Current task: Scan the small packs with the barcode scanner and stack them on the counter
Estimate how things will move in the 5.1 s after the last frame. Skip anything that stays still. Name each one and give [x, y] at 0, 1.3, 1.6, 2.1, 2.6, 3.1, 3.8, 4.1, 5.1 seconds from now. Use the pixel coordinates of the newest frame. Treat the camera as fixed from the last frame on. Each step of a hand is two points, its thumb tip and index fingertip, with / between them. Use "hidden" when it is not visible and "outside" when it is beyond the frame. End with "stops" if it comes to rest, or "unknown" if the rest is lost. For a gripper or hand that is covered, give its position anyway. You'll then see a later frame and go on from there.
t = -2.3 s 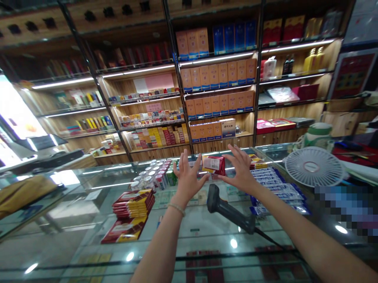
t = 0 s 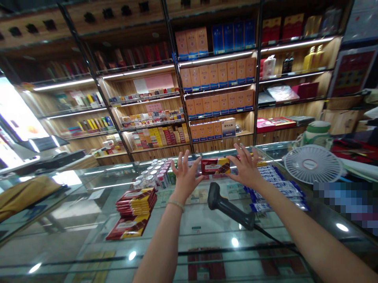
red and yellow flat pack: [216, 167] [160, 192] [132, 212] [130, 234] [130, 237] [130, 235] [131, 222] stops
left hand: [203, 177]/[200, 159] [140, 209]/[140, 185] [107, 234]/[113, 202] [106, 257]/[114, 226] [106, 259]/[115, 231] [109, 248]/[111, 229] [123, 231]/[123, 199] [141, 213]/[143, 189] [202, 165]/[198, 155]
right hand: [227, 171]/[228, 158] [173, 200]/[176, 180] [145, 220]/[151, 196] [137, 246]/[146, 218] [134, 248]/[142, 221] [134, 246]/[143, 224] [145, 230]/[149, 200] [164, 212]/[167, 188] [227, 165]/[228, 154]

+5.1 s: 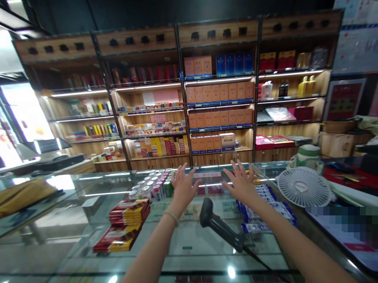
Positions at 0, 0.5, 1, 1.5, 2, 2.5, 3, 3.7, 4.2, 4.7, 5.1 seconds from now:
red and yellow flat pack: [251, 174] [251, 174] [251, 174] [251, 174] [247, 172] [247, 171] [243, 167] [215, 163] [207, 171] stops
left hand: [198, 180]/[195, 170] [214, 170]/[209, 161] [236, 169]/[229, 159] [246, 178]/[238, 169] [248, 181]/[239, 177] [246, 176]/[237, 178] [239, 170]/[231, 173] [208, 170]/[201, 168] [198, 177]/[195, 173] [198, 179]/[195, 174] [204, 183]/[195, 165]
right hand: [222, 182]/[224, 171] [241, 170]/[243, 161] [255, 175]/[256, 165] [253, 178]/[258, 172] [253, 179]/[258, 174] [254, 176]/[259, 174] [252, 170]/[254, 169] [225, 168]/[228, 167] [217, 175]/[220, 175] [218, 178]/[219, 179] [218, 177]/[219, 178]

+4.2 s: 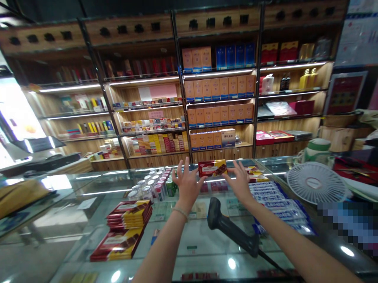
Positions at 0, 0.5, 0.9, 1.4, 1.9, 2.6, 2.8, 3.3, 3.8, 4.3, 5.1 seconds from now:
red and yellow flat pack: [212, 168] [213, 170] [214, 171] [212, 172] [205, 179] [216, 184] [215, 181] [217, 172] [215, 177] [212, 177] [210, 177]
dark gray barcode scanner: [230, 228] [230, 228] [230, 228] [230, 228] [230, 228] [230, 228] [230, 228] [230, 228] [230, 228] [230, 228] [223, 221]
left hand: [203, 175]/[199, 170] [203, 177]/[200, 172] [210, 181]/[200, 163] [211, 183]/[205, 168] [206, 181]/[203, 167] [220, 191]/[214, 173] [220, 192]/[212, 172] [214, 185]/[196, 160] [213, 188]/[208, 169] [208, 188]/[206, 171] [206, 188]/[203, 171]
right hand: [223, 173]/[226, 173] [224, 176]/[224, 176] [225, 174]/[225, 176] [219, 176]/[221, 178] [221, 180]/[211, 182] [223, 179]/[221, 178] [223, 178]/[223, 181] [229, 170]/[228, 176] [224, 175]/[226, 179] [223, 179]/[225, 176] [215, 232]/[224, 212]

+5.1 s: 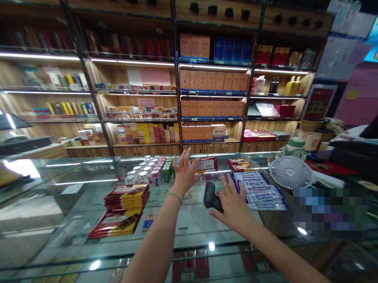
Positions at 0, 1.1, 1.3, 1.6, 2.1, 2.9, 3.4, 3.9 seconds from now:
dark gray barcode scanner: [216, 202] [232, 192] [233, 192] [230, 189] [218, 197] [223, 203] stops
right hand: [210, 210]/[218, 194] [222, 195]/[224, 192] [223, 194]/[225, 190] [223, 194]/[222, 187] [217, 201]/[219, 191] [216, 175]/[217, 165] [216, 172]/[215, 159] [218, 172]/[218, 159]

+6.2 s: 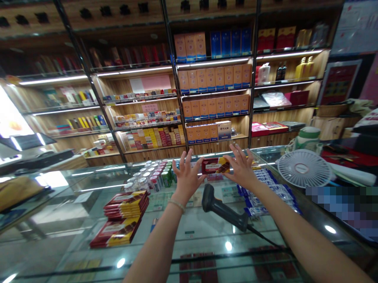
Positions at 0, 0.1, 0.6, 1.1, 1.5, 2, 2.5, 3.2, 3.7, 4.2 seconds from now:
red and yellow flat pack: [216, 165] [215, 165] [214, 163] [187, 175] [139, 205] [115, 238] [116, 240] [114, 231] stops
left hand: [205, 176]/[203, 159] [205, 176]/[203, 159] [202, 173]/[201, 157] [172, 188]/[171, 168] [117, 222]/[121, 197] [90, 259]/[100, 228] [93, 254]/[100, 234] [114, 224]/[114, 197] [161, 190]/[160, 170] [210, 162]/[205, 148]
right hand: [223, 171]/[224, 158] [223, 171]/[224, 158] [221, 169]/[224, 155] [196, 184]/[198, 166] [147, 217]/[154, 192] [116, 253]/[129, 224] [116, 253]/[128, 232] [143, 220]/[139, 194] [188, 187]/[186, 167] [230, 159]/[231, 144]

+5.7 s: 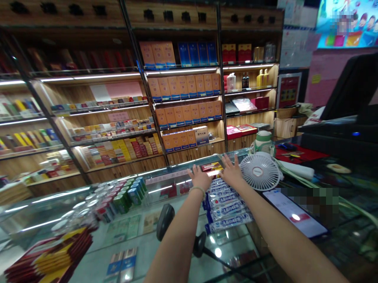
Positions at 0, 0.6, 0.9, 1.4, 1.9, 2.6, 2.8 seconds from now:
red and yellow flat pack: [213, 168] [211, 166] [198, 163] [169, 177] [168, 181] [160, 190] [161, 191]
left hand: [213, 175]/[205, 176] [207, 171]/[200, 172] [192, 169]/[188, 170] [159, 184]/[158, 184] [163, 192]/[151, 175] [164, 195]/[157, 180] [162, 194]/[156, 179]
right hand: [219, 173]/[222, 169] [219, 169]/[222, 167] [211, 163]/[213, 164] [184, 176]/[186, 178] [185, 180]/[186, 181] [168, 197]/[169, 193] [175, 193]/[170, 189]

